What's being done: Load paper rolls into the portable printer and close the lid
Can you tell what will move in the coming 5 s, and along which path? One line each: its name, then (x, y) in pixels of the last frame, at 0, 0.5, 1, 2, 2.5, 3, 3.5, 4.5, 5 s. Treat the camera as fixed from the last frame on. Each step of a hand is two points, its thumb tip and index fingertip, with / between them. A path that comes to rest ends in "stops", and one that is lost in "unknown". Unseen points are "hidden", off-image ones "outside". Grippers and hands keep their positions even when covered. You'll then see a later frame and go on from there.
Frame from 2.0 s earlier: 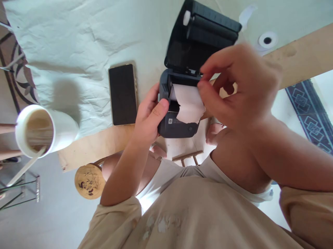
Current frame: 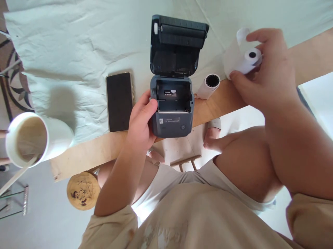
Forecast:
white paper roll with narrow core: (246, 64) (259, 59) (260, 51) (185, 93) (169, 103) (174, 113) (178, 117) (175, 134) (173, 128)
left hand: (153, 94)/(163, 95) (155, 94)/(165, 94) (156, 94)/(164, 96) (154, 96)/(163, 95) (156, 97)/(162, 97) (172, 118)/(164, 94) (172, 127)/(166, 94) (145, 93)/(162, 85) (135, 93)/(159, 94)
right hand: (233, 80)/(243, 41) (237, 59)/(259, 47) (251, 54)/(254, 35) (185, 105)/(174, 90) (183, 99)/(174, 108) (174, 145)/(178, 138) (188, 99)/(185, 87) (181, 115)/(177, 91) (185, 113)/(189, 97)

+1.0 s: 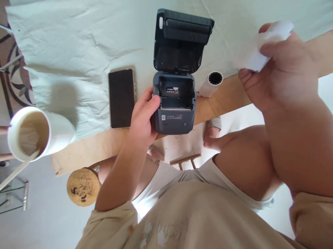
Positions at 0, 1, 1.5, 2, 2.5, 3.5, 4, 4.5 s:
white paper roll with narrow core: (263, 50) (188, 89) (172, 99) (177, 109) (180, 114) (177, 130) (175, 124) (176, 101)
left hand: (158, 90)/(166, 92) (156, 92)/(165, 91) (159, 93)/(164, 93) (174, 115)/(166, 91) (173, 124)/(168, 91) (148, 89)/(165, 81) (137, 89)/(162, 90) (153, 96)/(166, 92)
right hand: (253, 52)/(257, 34) (188, 101)/(177, 86) (186, 95)/(176, 104) (176, 140)/(180, 134) (192, 95)/(188, 83) (183, 111)/(180, 87) (187, 109)/(192, 93) (200, 91)/(197, 92)

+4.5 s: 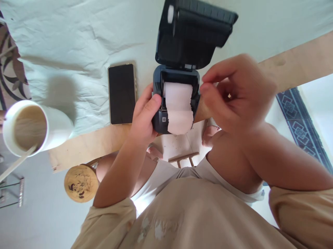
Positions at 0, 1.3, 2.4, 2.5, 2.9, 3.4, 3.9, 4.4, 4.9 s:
thin paper roll with wide black core: (213, 81) (213, 81) (190, 88) (187, 89) (174, 103) (176, 102) (177, 121) (176, 119) (173, 121)
white paper roll with narrow core: (178, 97) (244, 58) (245, 62) stops
left hand: (155, 92)/(168, 88) (153, 87)/(166, 89) (153, 90)/(166, 88) (153, 90)/(166, 90) (154, 98)/(164, 91) (174, 114)/(165, 88) (166, 99)/(166, 84) (153, 87)/(166, 84) (149, 83)/(162, 83)
right hand: (203, 87)/(200, 88) (232, 75)/(244, 46) unknown

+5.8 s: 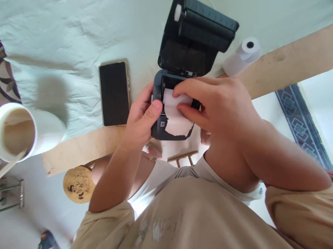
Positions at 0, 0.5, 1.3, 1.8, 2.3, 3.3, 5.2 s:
black portable printer: (176, 104) (167, 98) (167, 98) (168, 98) (168, 99) (165, 106) (174, 101)
thin paper roll with wide black core: (177, 104) (271, 38) (206, 82) stops
white paper roll with narrow core: (241, 57) (241, 57) (240, 57) (250, 50) (223, 70) (169, 109) (174, 126)
left hand: (156, 96)/(170, 87) (143, 87)/(158, 82) (147, 85)/(160, 83) (147, 85)/(160, 85) (147, 88)/(161, 81) (170, 119)/(159, 90) (169, 108)/(167, 90)
right hand: (181, 102)/(172, 97) (253, 40)/(250, 25) (230, 68)/(243, 32) (245, 60)/(257, 29) unknown

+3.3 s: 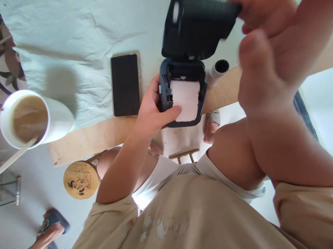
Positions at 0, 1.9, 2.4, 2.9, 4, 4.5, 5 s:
black portable printer: (182, 92) (189, 88) (190, 88) (188, 91) (183, 85) (185, 89) (182, 90)
white paper roll with narrow core: (185, 96) (191, 112) (192, 112) (190, 114) (187, 84) (187, 91) (292, 16)
left hand: (185, 107)/(173, 79) (186, 94)/(184, 78) (190, 91)/(187, 79) (185, 86)/(180, 79) (164, 75)/(171, 68) (174, 77)/(179, 79) (166, 79)/(172, 75)
right hand: (252, 25)/outside (213, 136)/(217, 134) unknown

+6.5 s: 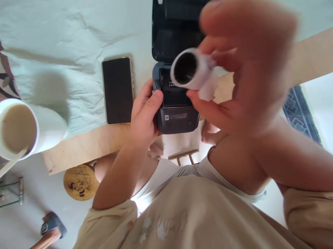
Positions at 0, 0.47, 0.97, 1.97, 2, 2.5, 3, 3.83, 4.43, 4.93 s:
thin paper roll with wide black core: (194, 73) (177, 93) (180, 99) (181, 118) (182, 117) (176, 118) (179, 96) (268, 47) (212, 78) (212, 78)
left hand: (159, 85)/(169, 82) (160, 89)/(169, 87) (178, 107)/(169, 87) (161, 89)/(169, 82) (157, 88)/(168, 78) (140, 78)/(160, 81) (152, 83)/(166, 83) (148, 79)/(164, 82) (152, 78)/(164, 82) (153, 77)/(165, 78)
right hand: (189, 92)/(175, 63) (183, 94)/(181, 103) unknown

